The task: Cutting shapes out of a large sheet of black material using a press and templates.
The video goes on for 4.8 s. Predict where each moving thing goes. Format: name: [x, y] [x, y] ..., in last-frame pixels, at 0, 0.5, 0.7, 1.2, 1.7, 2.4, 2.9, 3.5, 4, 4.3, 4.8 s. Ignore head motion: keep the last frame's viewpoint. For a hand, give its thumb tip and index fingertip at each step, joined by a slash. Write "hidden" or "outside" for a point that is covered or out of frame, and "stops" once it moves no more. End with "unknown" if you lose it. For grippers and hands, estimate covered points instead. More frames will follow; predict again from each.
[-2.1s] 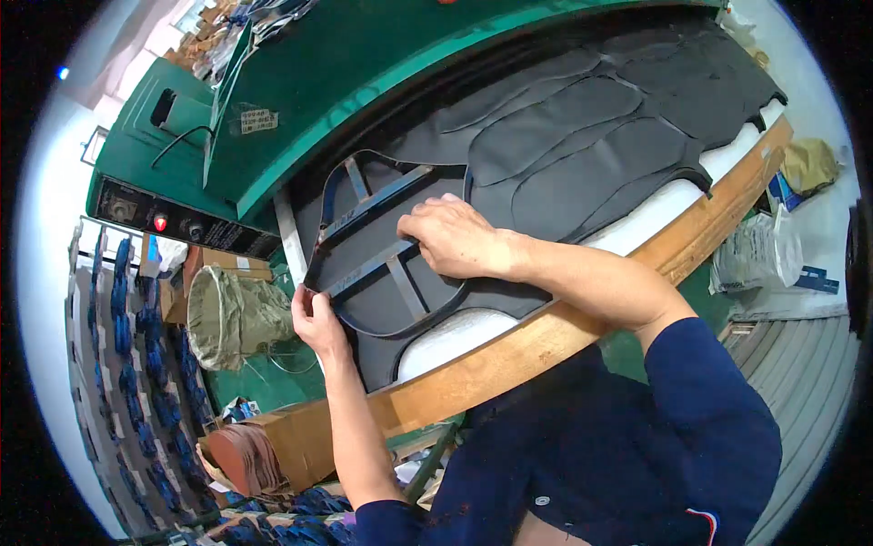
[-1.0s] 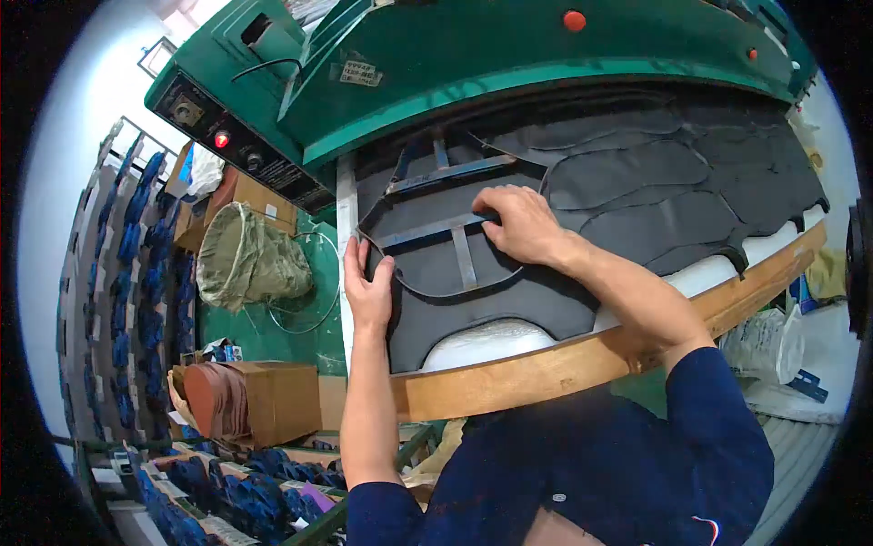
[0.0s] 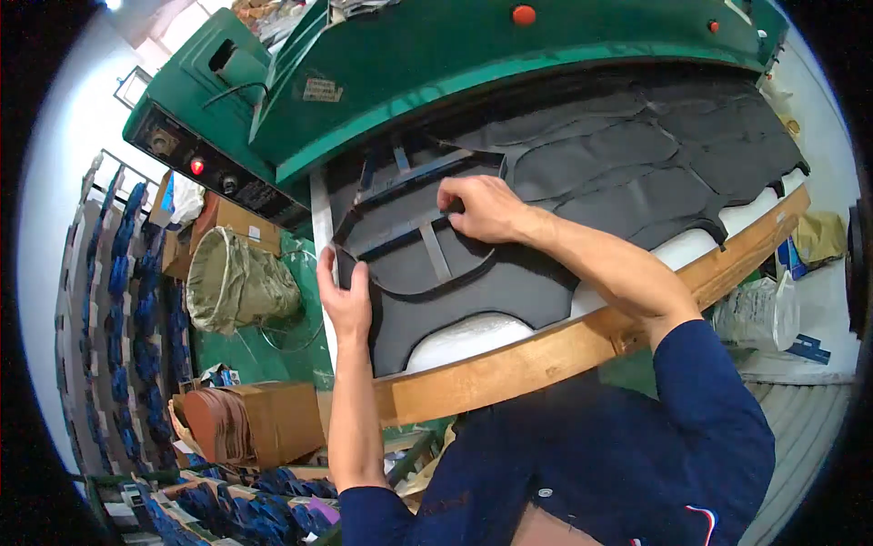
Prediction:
steel cutting die with blue crossbars: [420, 216] [478, 346] [462, 297] [418, 208] [413, 213] [422, 206] [423, 211] [453, 197] [430, 206] stops
left hand: [361, 267]/[330, 249] [442, 366]/[419, 356] [431, 333]/[406, 339] [413, 202]/[406, 238] [409, 198]/[403, 225] [427, 193]/[421, 217] [342, 246]/[333, 237] [346, 251]/[340, 232] [347, 227]/[342, 214] [366, 228]/[356, 221] [354, 234]/[345, 226]
right hand: [456, 217]/[448, 205] [516, 323]/[503, 312] [517, 223]/[485, 188] [613, 164]/[609, 151] [611, 190]/[608, 180] [588, 196]/[582, 186] [515, 162]/[510, 143] [526, 150]/[517, 148] [542, 145]/[532, 141] [533, 140]/[526, 139] [518, 152]/[519, 154]

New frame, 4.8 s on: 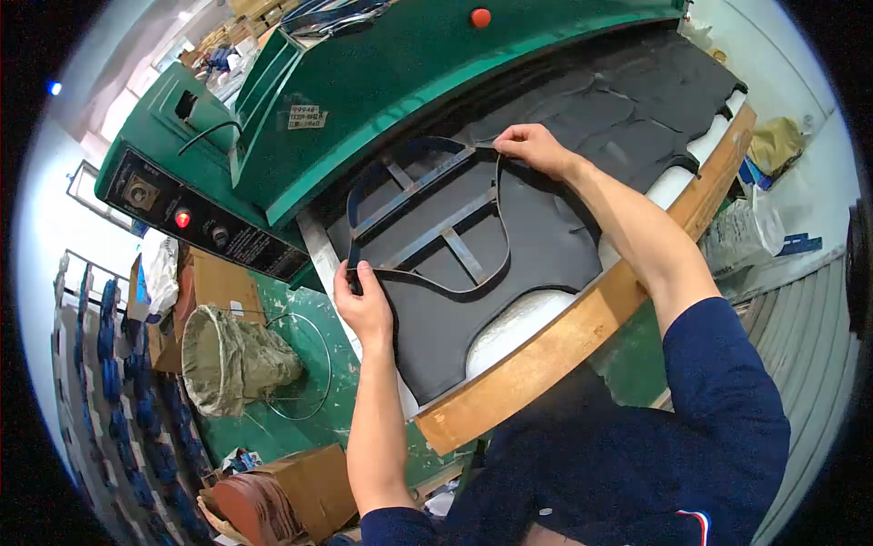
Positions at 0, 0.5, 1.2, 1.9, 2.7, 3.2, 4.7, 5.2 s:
steel cutting die with blue crossbars: [430, 218] [429, 217] [425, 224] [428, 222] [434, 192] stops
wooden sliding press table with white board: [607, 303] [607, 303] [607, 303] [607, 303] [646, 260] [666, 275] [549, 177] [575, 163]
left hand: [361, 264]/[348, 260] [363, 258]/[349, 256] [350, 265]/[339, 262] [349, 268]/[338, 266] [565, 288]/[556, 276] [543, 305]/[521, 302] [456, 164]/[446, 159] [496, 46]/[494, 46]
right hand: [496, 146]/[496, 149] [495, 143]/[496, 146] [484, 149]/[484, 151] [493, 129]/[487, 134] [693, 181]/[691, 178] [689, 203]/[688, 198] [599, 128]/[604, 129] [638, 4]/[636, 12]

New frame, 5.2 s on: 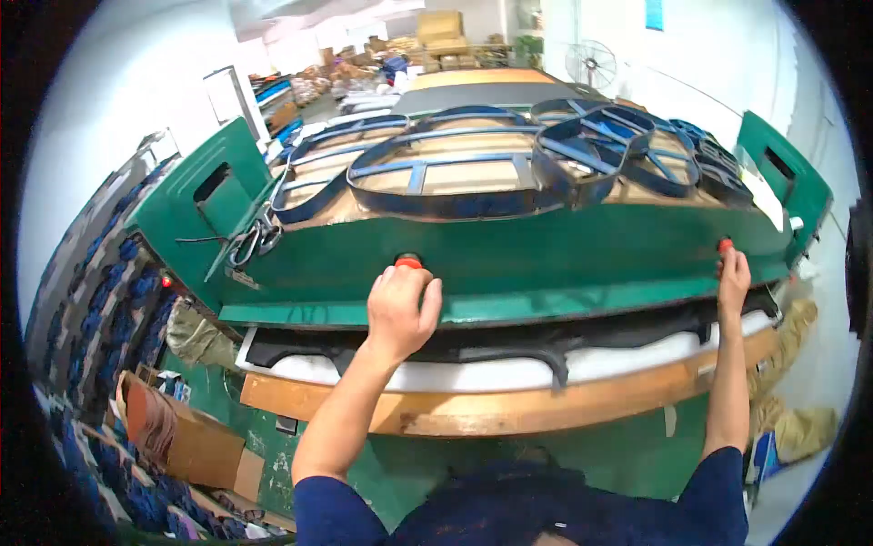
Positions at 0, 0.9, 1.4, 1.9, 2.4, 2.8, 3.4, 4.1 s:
wooden sliding press table with white board: [525, 407] [525, 407] [525, 407] [528, 396] [523, 368] [512, 392] [507, 450] [501, 507]
left hand: [434, 284]/[427, 286] [423, 279]/[417, 287] [446, 340]/[437, 338] [464, 395]/[453, 405] [470, 398]/[460, 398] [474, 418]/[464, 418] [489, 496]/[476, 489] outside
right hand: [728, 247]/[721, 258] [713, 245]/[712, 258] [678, 297]/[685, 312] [619, 374]/[628, 379] [620, 381]/[623, 382] [626, 388]/[631, 390] [648, 435]/[656, 443] [643, 495]/[651, 496]

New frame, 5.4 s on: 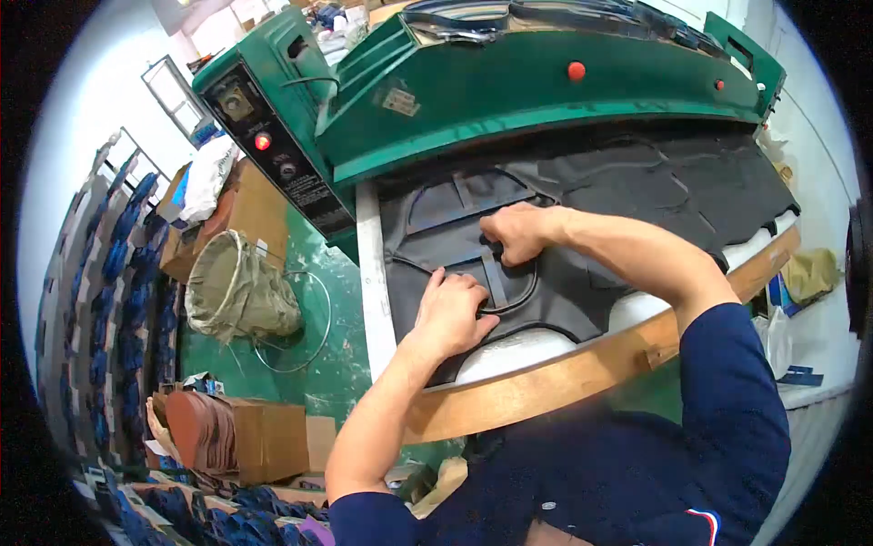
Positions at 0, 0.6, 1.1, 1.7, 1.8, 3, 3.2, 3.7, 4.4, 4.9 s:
steel cutting die with blue crossbars: [471, 239] [471, 235] [477, 228] [479, 226] [505, 214] hidden hidden hidden hidden hidden
left hand: [492, 322]/[482, 299] [493, 323]/[484, 303] [503, 291]/[485, 271] [489, 246]/[467, 239] [443, 261]/[432, 238] [511, 376]/[491, 355] [516, 380]/[498, 358] [616, 367]/[604, 332] [614, 316]/[589, 307] [625, 309]/[597, 302]
right hand: [509, 257]/[498, 239] [516, 254]/[507, 237] [517, 253]/[511, 236] [516, 252]/[515, 237] [548, 245]/[544, 228] outside outside [637, 271]/[631, 259] [621, 260]/[602, 250] [618, 258]/[597, 248]

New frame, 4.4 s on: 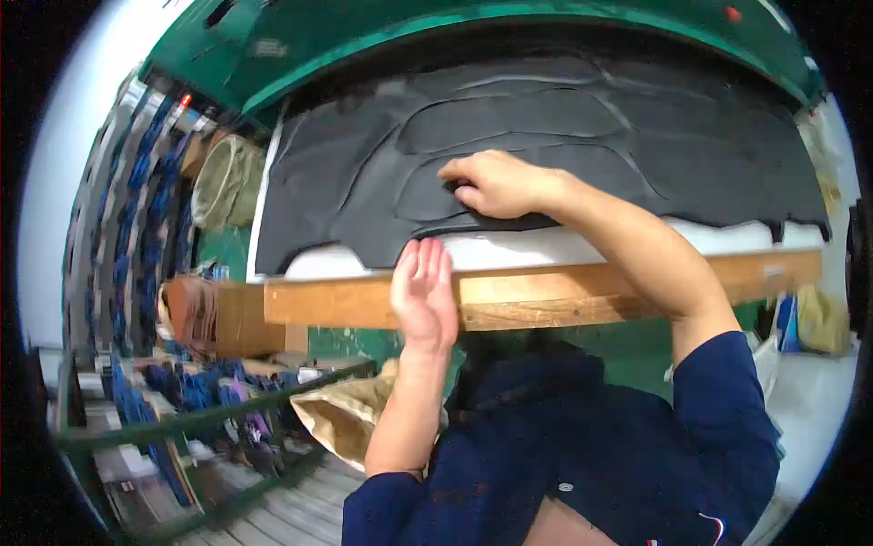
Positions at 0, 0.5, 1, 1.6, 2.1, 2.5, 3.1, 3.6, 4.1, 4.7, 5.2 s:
large layered black sheet: [525, 143] [525, 143] [525, 143] [525, 143] [516, 128] [532, 129] [510, 146] [591, 126] [626, 127] [671, 102] [641, 142]
stack of oblong black cut pieces: [511, 184] [511, 184] [511, 184] [497, 196] [495, 189] [496, 184] [544, 113] [839, 242] [793, 400] [755, 395] [741, 386]
left hand: [405, 252]/[419, 236] [417, 247]/[433, 232] [407, 244]/[426, 229] [376, 219]/[418, 206] [382, 212]/[425, 192] [383, 212]/[430, 188] [409, 212]/[438, 209] [391, 211]/[417, 203] [365, 206]/[375, 209] [517, 160]/[494, 154] [489, 153]/[456, 169]
right hand: [462, 191]/[446, 175] [460, 187]/[443, 172] [445, 194]/[432, 181] [434, 207]/[435, 182] [442, 199]/[441, 170] [437, 190]/[438, 159] [551, 90]/[558, 75] unknown

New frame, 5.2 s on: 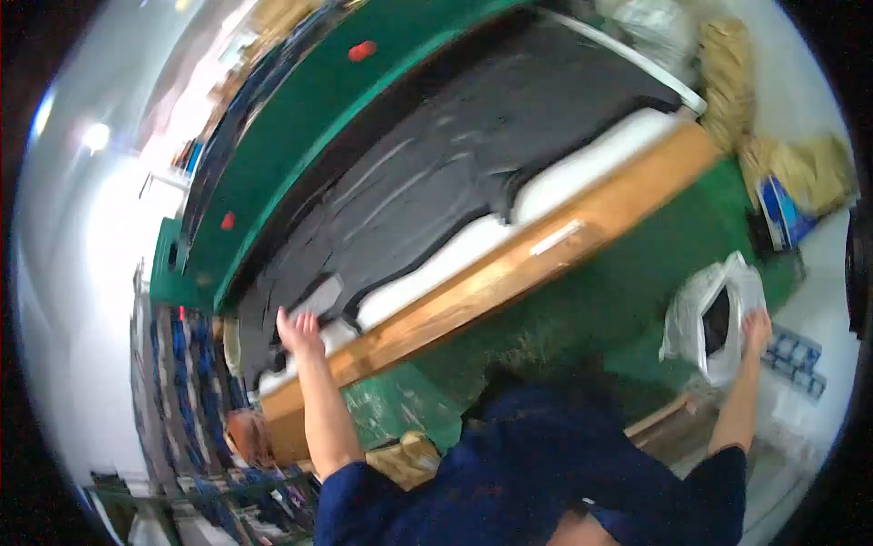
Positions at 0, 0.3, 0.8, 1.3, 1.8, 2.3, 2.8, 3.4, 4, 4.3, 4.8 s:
large layered black sheet: [423, 198] [362, 237] [315, 273] [293, 256] [289, 265] [282, 268] [287, 266] [333, 276] [415, 196] [433, 166] [411, 152]
stack of oblong black cut pieces: [298, 272] [298, 272] [298, 272] [304, 277] [306, 280] [309, 284] [310, 280] [309, 172] [787, 194] [770, 300] [718, 316]
left hand: [277, 314]/[289, 319] [260, 318]/[291, 318] [256, 333]/[291, 323] [252, 336]/[287, 316] [253, 334]/[277, 313] [257, 330]/[277, 313] [261, 328]/[279, 314] [266, 325]/[287, 316] [246, 320]/[266, 322] [248, 310]/[251, 305] [229, 300]/[237, 301]
right hand: [760, 302]/[759, 298] [757, 208]/[758, 200] [321, 183]/[320, 174] [275, 304]/[268, 298] [266, 315]/[262, 303] [276, 315]/[263, 297] [275, 306]/[264, 296] [246, 169]/[254, 159] [818, 176]/[824, 173] [796, 294]/[802, 296] [746, 304]/[752, 315]

